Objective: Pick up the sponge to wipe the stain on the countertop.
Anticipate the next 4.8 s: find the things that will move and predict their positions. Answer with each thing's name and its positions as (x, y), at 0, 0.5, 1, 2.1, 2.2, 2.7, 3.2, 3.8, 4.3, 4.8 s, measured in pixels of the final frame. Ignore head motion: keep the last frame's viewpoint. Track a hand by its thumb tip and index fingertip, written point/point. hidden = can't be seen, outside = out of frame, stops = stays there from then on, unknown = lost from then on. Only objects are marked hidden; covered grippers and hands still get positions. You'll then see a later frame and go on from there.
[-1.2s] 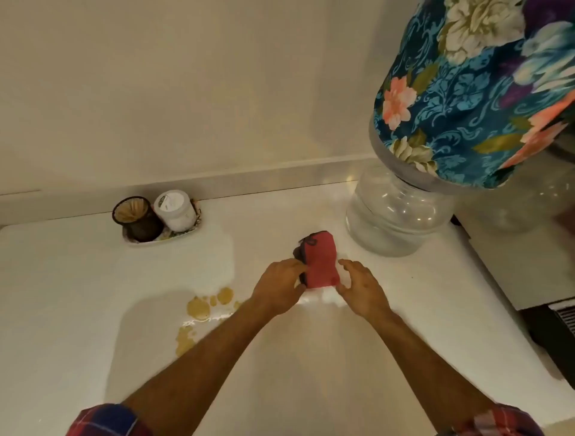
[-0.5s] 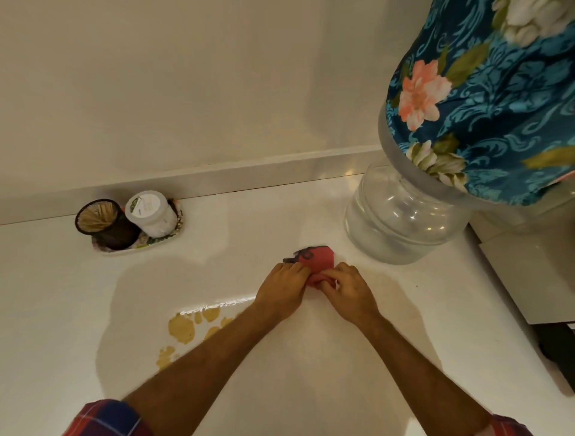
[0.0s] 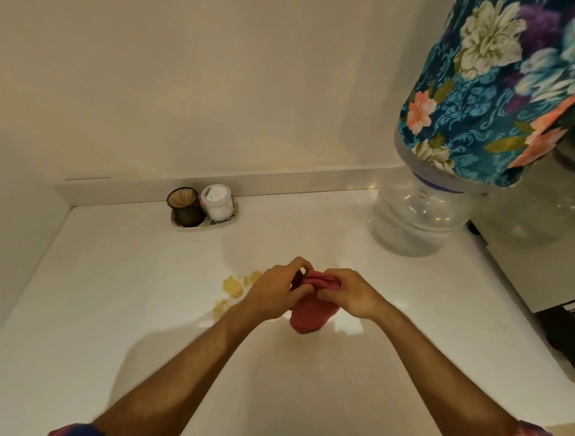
red sponge cloth: (314, 303) (291, 319) (298, 284) (264, 270) (244, 259) (251, 341) (257, 255) (235, 363) (292, 292) (184, 301)
left hand: (312, 287)/(312, 274) (202, 328)/(198, 300) (189, 319)/(182, 289) (189, 318)/(181, 289) (189, 318)/(181, 290) (176, 318)/(179, 291) (180, 318)/(178, 290) (184, 335)/(176, 303) (187, 336)/(177, 301) (173, 325)/(162, 296)
right hand: (321, 294)/(326, 294) (294, 327)/(304, 299) (281, 287)/(300, 272) (252, 282)/(256, 261) (239, 272)/(239, 254) (257, 364)/(251, 333) (246, 268)/(251, 247) (235, 395)/(230, 359) (272, 298)/(285, 279) (171, 328)/(168, 300)

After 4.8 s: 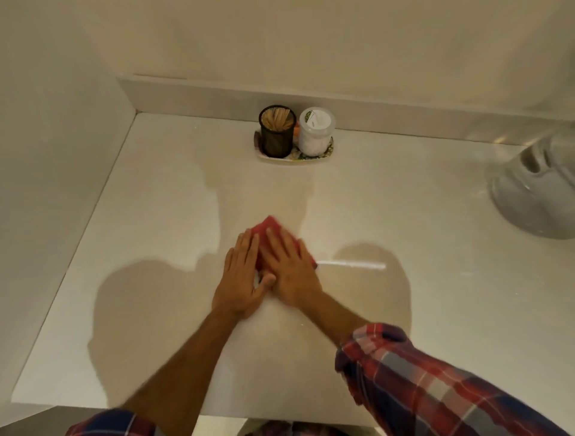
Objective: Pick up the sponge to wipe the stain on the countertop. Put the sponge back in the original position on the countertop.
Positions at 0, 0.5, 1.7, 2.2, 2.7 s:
red sponge cloth: (277, 245) (358, 316) (329, 313) (418, 333) (493, 278)
left hand: (272, 270)/(254, 236) (277, 279)/(261, 243) (275, 273)/(260, 242) (381, 322)/(375, 298) (480, 274)/(471, 255)
right hand: (263, 272)/(260, 241) (361, 346)/(357, 311) (337, 342)/(326, 309) (433, 335)/(416, 318) (518, 273)/(520, 259)

